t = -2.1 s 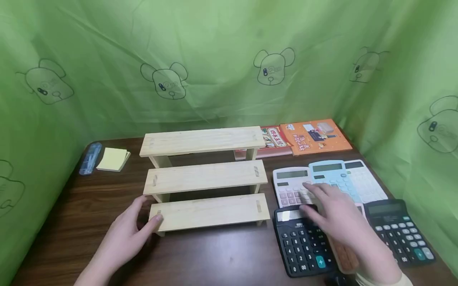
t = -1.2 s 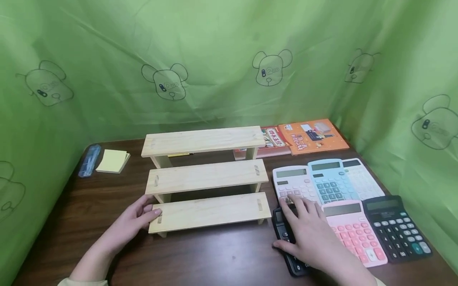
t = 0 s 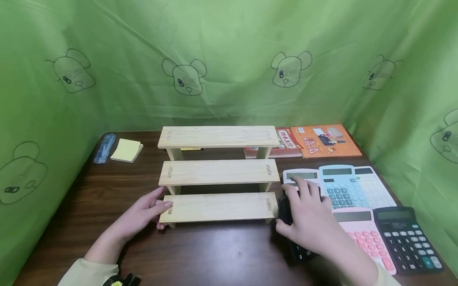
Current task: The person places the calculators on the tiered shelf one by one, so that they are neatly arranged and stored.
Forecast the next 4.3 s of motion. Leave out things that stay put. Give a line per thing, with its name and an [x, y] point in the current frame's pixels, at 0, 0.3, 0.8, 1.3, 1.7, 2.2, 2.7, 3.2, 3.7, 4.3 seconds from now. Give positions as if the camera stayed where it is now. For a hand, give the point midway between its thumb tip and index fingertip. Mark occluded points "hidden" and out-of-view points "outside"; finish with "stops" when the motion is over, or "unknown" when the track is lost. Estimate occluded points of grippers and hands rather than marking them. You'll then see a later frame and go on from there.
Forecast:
black calculator: [304, 228] [293, 205] [274, 174] [257, 151] [251, 143] [250, 142] [242, 136] [230, 136] [226, 134] [217, 135]
right hand: [279, 204] [268, 183] [249, 153] [234, 131] [230, 126] [233, 138] [229, 144] [230, 150] [225, 150] [226, 149]

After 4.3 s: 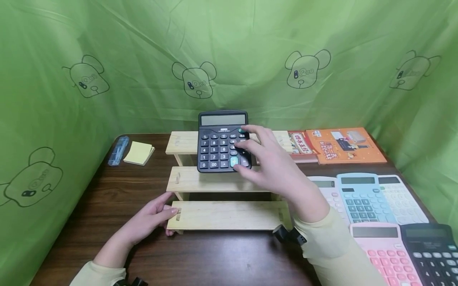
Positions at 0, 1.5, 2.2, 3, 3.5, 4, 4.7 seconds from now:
black calculator: [224, 141] [211, 135] [206, 132] stops
right hand: [233, 157] [223, 153] [223, 153] [235, 152] [270, 170] [288, 181] [310, 191]

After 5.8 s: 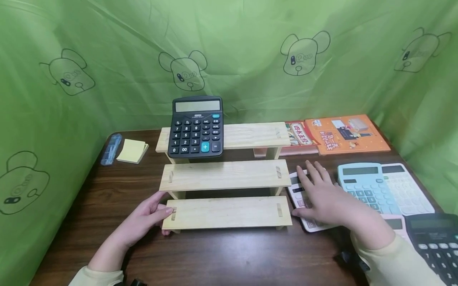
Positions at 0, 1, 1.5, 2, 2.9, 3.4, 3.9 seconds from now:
white calculator with lilac keys: [316, 199] [314, 199] [314, 197] [314, 198] [334, 169] [316, 155] [297, 153]
right hand: [293, 190] [291, 192] [291, 189] [291, 189] [310, 151] [300, 135] [285, 148]

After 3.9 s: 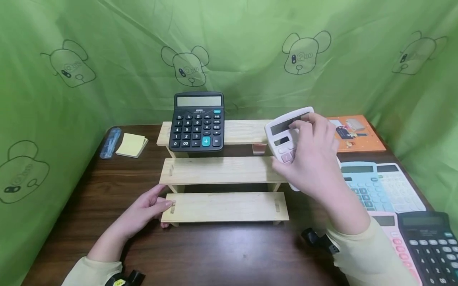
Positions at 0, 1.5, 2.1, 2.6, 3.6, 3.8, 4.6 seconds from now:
white calculator with lilac keys: [297, 148] [269, 134] [262, 128] [257, 126] [256, 122] stops
right hand: [285, 144] [260, 151] [266, 150] [264, 150] [263, 146] [263, 147] [262, 150]

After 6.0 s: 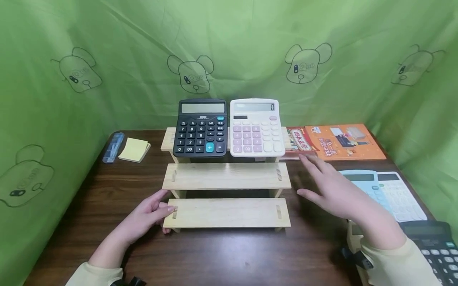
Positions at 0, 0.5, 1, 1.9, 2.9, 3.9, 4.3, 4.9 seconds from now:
light blue calculator: [365, 193] [365, 193] [365, 193] [362, 194] [348, 190] [326, 181] [315, 192] [298, 192]
right hand: [298, 173] [301, 182] [304, 184] [344, 170] [334, 174] [313, 173] [299, 189] [285, 194]

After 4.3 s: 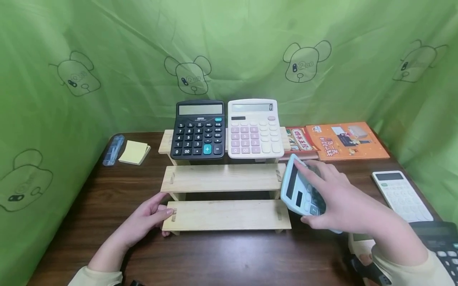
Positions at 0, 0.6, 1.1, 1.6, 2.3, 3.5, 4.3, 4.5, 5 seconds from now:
light blue calculator: [313, 195] [295, 195] [285, 195] [266, 192] [255, 184] [221, 178] [205, 176] [200, 176] [197, 177]
right hand: [299, 190] [284, 196] [276, 196] [275, 198] [270, 198] [233, 197] [220, 199] [216, 199] [211, 200]

